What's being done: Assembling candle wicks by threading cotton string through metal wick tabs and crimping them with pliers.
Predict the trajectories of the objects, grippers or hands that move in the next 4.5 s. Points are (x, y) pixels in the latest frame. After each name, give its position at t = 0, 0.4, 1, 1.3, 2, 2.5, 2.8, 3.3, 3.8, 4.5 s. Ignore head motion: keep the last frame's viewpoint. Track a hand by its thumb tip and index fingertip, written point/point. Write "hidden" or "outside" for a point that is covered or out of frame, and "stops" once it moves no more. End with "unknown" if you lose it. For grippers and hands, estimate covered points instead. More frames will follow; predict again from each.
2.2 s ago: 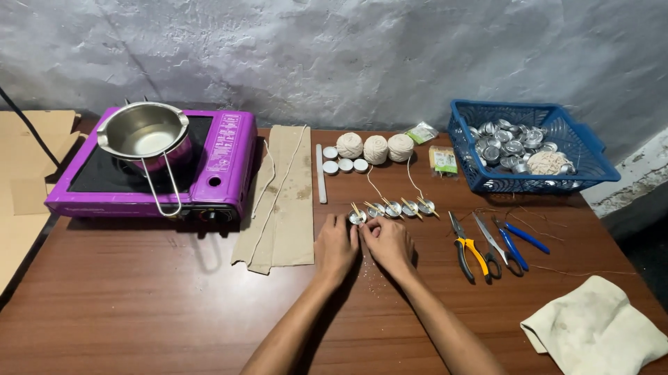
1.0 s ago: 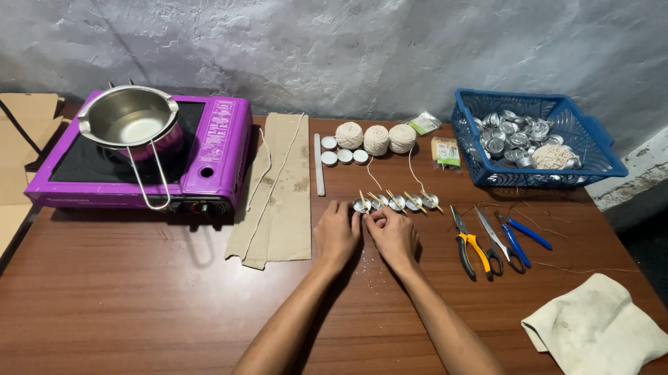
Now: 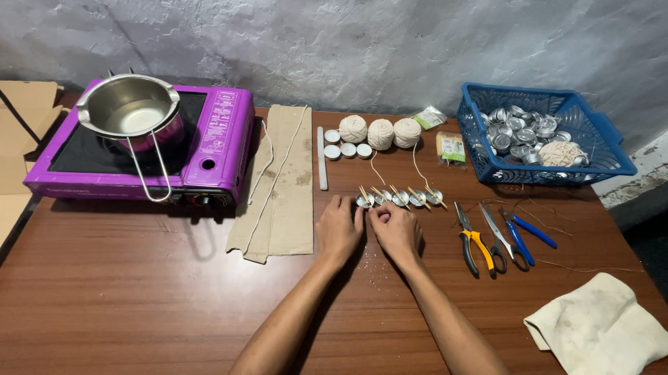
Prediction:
left hand: (361, 210)/(353, 203) (361, 212)/(354, 204) (361, 212)/(353, 205) (362, 211)/(353, 205) (362, 210)/(354, 204) (359, 211)/(354, 204) (359, 212)/(354, 204) (359, 212)/(354, 204) (360, 211)/(354, 205) (347, 206)/(350, 198)
right hand: (370, 213)/(374, 217) (371, 213)/(373, 217) (368, 214)/(372, 218) (369, 214)/(371, 218) (367, 214)/(370, 218) (368, 213)/(370, 217) (373, 206)/(370, 207) (376, 207)/(371, 212) (374, 208)/(371, 213) (360, 227)/(370, 236)

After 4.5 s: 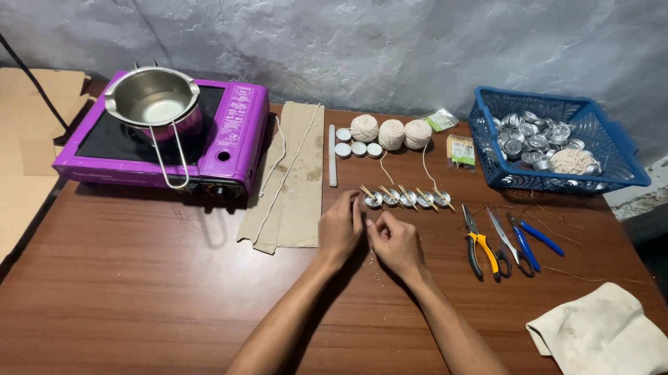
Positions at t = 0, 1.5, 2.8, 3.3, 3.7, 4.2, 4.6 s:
long white wick string: (288, 173) (284, 165) (352, 228) (333, 234) (303, 251) (288, 253) (285, 262)
left hand: (356, 203)/(360, 195) (258, 199)/(266, 192) (322, 237)/(322, 244) (330, 249)/(322, 234) (379, 262)/(381, 253) (380, 266)/(378, 260) (379, 268)/(376, 262)
right hand: (369, 224)/(377, 234) (387, 265)/(395, 274) (446, 236)/(430, 210) (419, 236)/(414, 228) (397, 247)/(392, 240) (389, 260)/(383, 258) (388, 260)/(384, 257)

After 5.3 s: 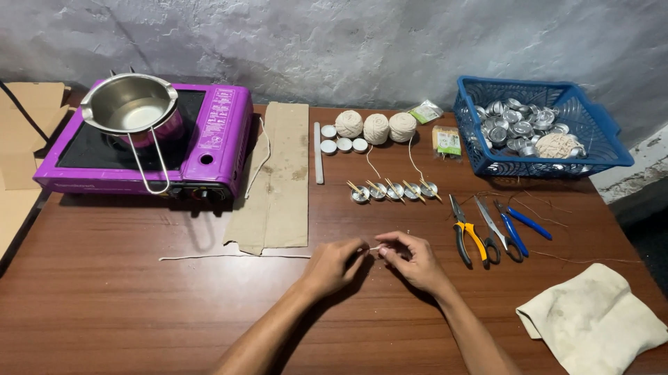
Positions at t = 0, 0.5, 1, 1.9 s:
black-handled scissors: (497, 231) (497, 231) (498, 233) (491, 268)
right hand: (381, 251)/(375, 240) (388, 249)/(388, 244) (494, 252)/(509, 245) (487, 302)/(470, 286)

